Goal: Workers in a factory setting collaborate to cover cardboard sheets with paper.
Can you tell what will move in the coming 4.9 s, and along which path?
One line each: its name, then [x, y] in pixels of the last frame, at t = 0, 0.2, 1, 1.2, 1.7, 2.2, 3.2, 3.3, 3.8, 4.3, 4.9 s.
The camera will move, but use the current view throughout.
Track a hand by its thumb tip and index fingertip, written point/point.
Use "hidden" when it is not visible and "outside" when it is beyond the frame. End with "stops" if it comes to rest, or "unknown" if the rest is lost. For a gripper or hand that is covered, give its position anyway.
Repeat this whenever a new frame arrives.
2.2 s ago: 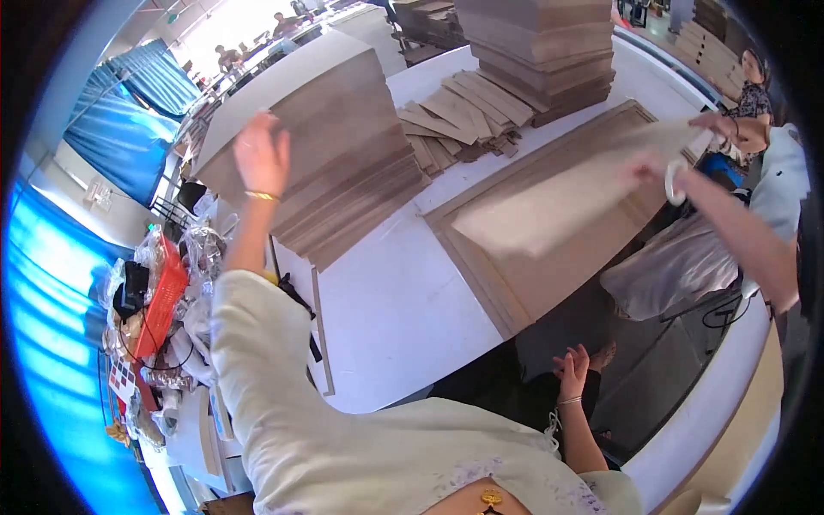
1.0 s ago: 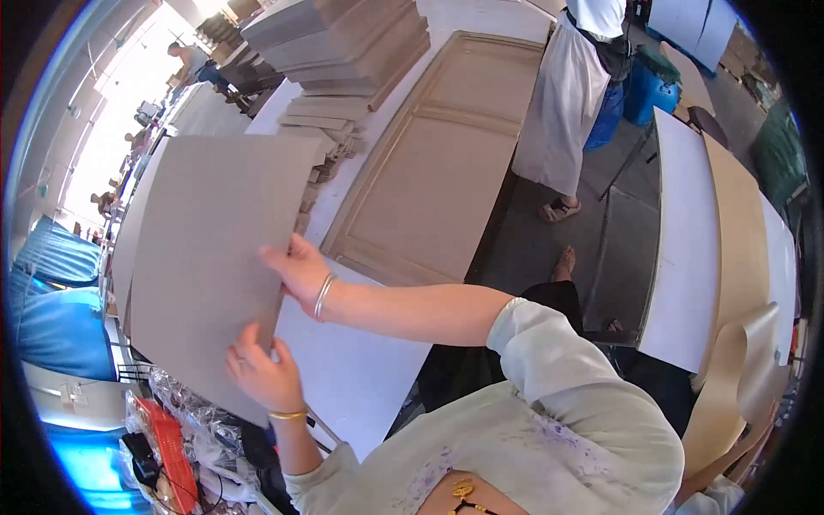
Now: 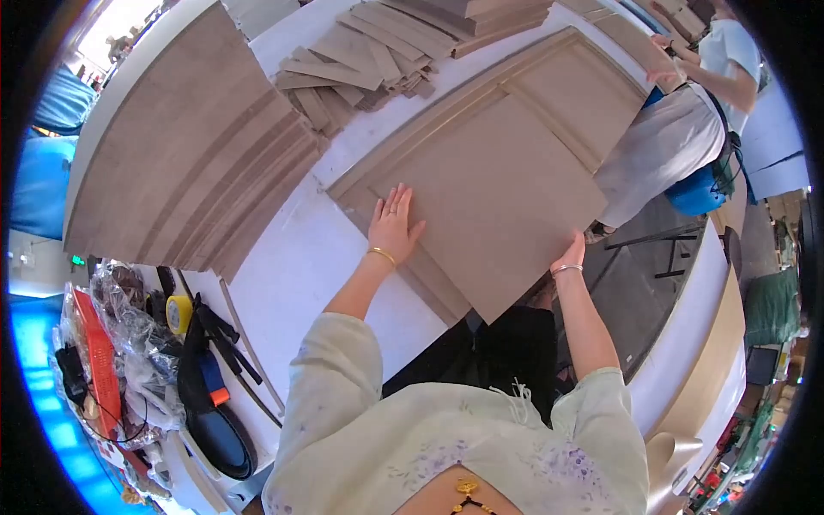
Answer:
large cardboard sheet: [496, 206] [504, 203] [475, 210] [482, 201] [487, 194] [471, 193] [475, 205] [470, 207] [482, 193] [504, 196] [504, 196]
narrow cardboard strip: [330, 73] [330, 73] [330, 73] [330, 73] [330, 73] [330, 73] [355, 75] [367, 78] [554, 131] [551, 139] [554, 143]
left hand: [422, 223]/[409, 190] [420, 218]/[405, 182] [402, 205]/[397, 169] [403, 207]/[398, 172] [399, 210]/[395, 179] [401, 209]/[396, 178] [402, 206]/[395, 183] [399, 207]/[393, 185] [378, 186]/[362, 170] [540, 145]/[543, 121] [535, 132]/[535, 110]
right hand: [570, 225]/[562, 222] [561, 222]/[560, 221] [552, 170]/[581, 155] [533, 174]/[554, 151] [484, 129]/[505, 102] [462, 111]/[483, 84] [403, 77]/[411, 65] [428, 81]/[436, 72] [612, 168]/[617, 166] [596, 180]/[603, 176] [601, 215]/[599, 218]

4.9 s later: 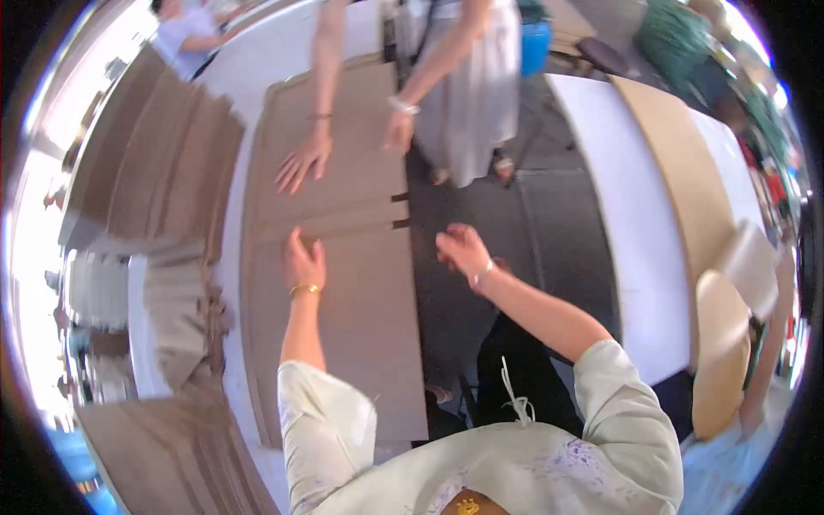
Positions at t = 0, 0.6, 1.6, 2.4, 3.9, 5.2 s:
left hand: [317, 243]/[297, 228] [336, 302]/[315, 278] [486, 406]/[480, 390] [436, 379]/[438, 379] [446, 378]/[445, 379] [438, 378]/[436, 374]
right hand: [439, 238]/[446, 232] [634, 356]/[634, 351] [617, 347]/[638, 323] [615, 349]/[631, 329] [616, 348]/[631, 329] [619, 353]/[633, 335]

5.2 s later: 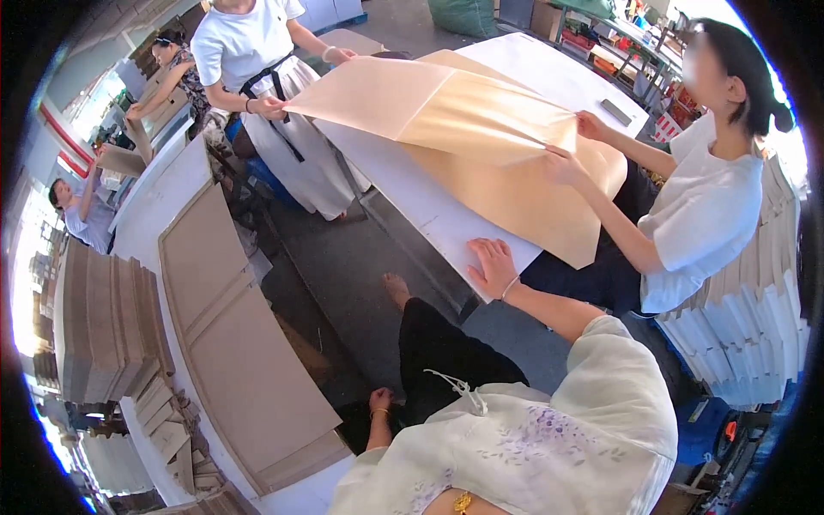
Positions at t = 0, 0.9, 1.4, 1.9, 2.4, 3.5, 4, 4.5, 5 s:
tan covering paper sheet: [431, 109] [431, 109] [431, 109] [462, 139] [483, 153] [454, 194] [408, 168] [315, 202] [263, 242]
left hand: [387, 389]/[385, 387] [411, 265]/[418, 262] [488, 207]/[480, 223] [501, 197]/[502, 209] [537, 226]/[531, 227] [422, 291]/[421, 281] [366, 320]/[374, 324] [351, 280]/[335, 290] [261, 344]/[256, 350]
right hand: [472, 267]/[474, 245] [488, 265]/[494, 240] [564, 252]/[554, 238] [563, 252]/[559, 239] [560, 274]/[560, 263] [571, 216]/[562, 212] [514, 222]/[515, 220] [361, 292]/[357, 282] [345, 323]/[345, 300]

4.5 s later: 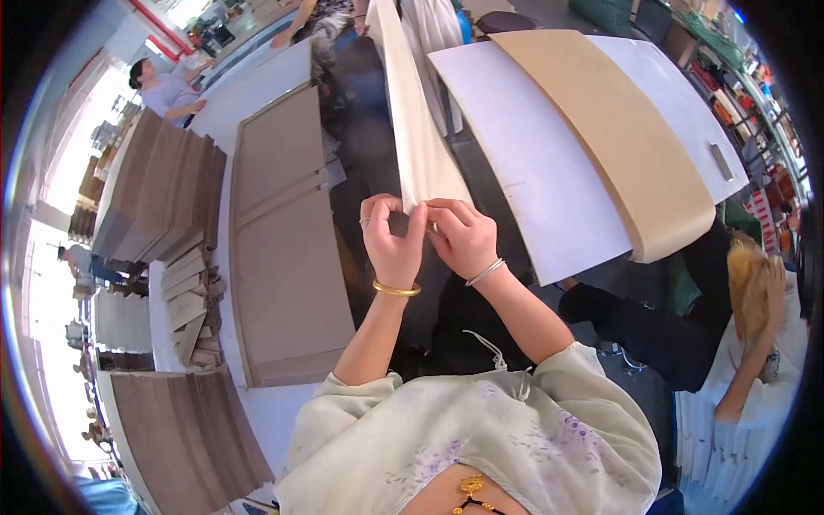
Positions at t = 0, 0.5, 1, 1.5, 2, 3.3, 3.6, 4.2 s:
tan covering paper sheet: [415, 122] [336, 153] [326, 184] [250, 260] [188, 370] [186, 345] [188, 343] [219, 310]
left hand: [424, 208]/[405, 213] [313, 239]/[306, 243] [267, 261]/[260, 261] [273, 289]/[268, 295] [270, 335]/[267, 343] [263, 354]/[254, 362] stops
right hand: [430, 224]/[429, 212] [400, 250]/[408, 229] [420, 274]/[423, 272] [464, 305]/[465, 295] [464, 309]/[467, 277] [384, 365]/[362, 330] stops

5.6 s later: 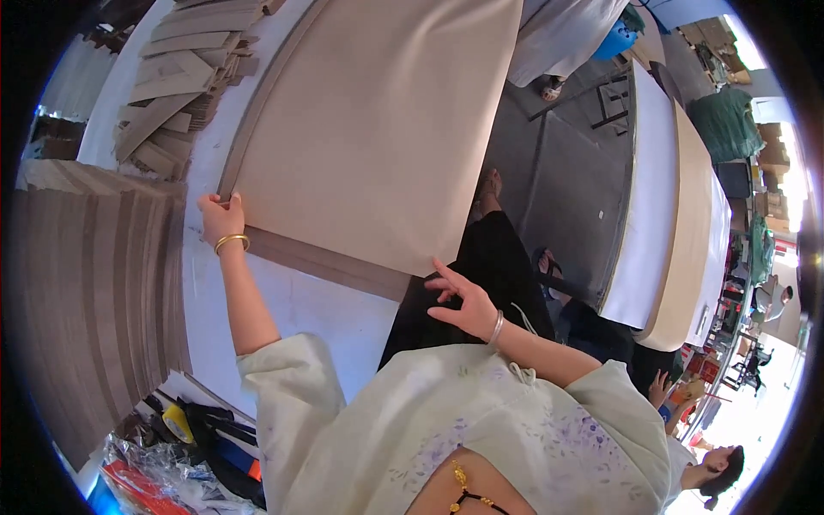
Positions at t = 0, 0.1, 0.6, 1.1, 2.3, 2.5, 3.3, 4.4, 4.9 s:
right hand: [436, 312]/[439, 264] [447, 310]/[449, 277] [451, 246]/[449, 255] [452, 248]/[460, 259] [451, 248]/[460, 260] [451, 248]/[460, 260] [450, 248]/[459, 262] [448, 249]/[449, 259] [475, 249]/[469, 269]

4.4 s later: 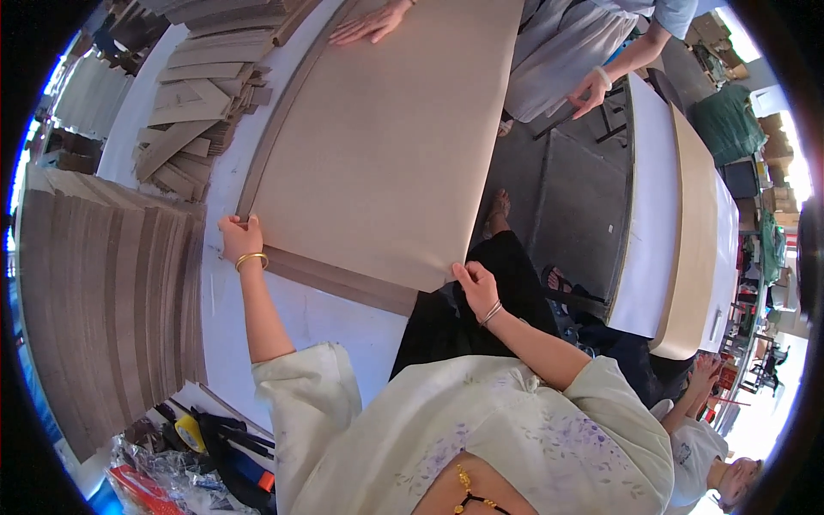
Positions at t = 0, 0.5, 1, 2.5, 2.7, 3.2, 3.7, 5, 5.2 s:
tan covering paper sheet: [393, 122] [384, 131] [389, 147] [397, 147] [424, 126] outside stops
large cardboard sheet: hidden hidden hidden hidden hidden [27, 262] [27, 262] [276, 178] [382, 174]
left hand: [252, 216]/[235, 219] [251, 216]/[234, 219] [250, 220]/[234, 225] [249, 214]/[234, 220] [254, 199]/[244, 202] [286, 267]/[273, 265] [162, 319]/[144, 320] [349, 329]/[318, 306] [361, 294]/[326, 266]
right hand: [455, 266]/[457, 277] [482, 266]/[476, 286] [426, 151]/[403, 120] [459, 285]/[465, 284] [498, 261]/[499, 264] [506, 314]/[487, 285] [468, 315]/[446, 292] [371, 194]/[375, 208] [473, 164]/[467, 166]

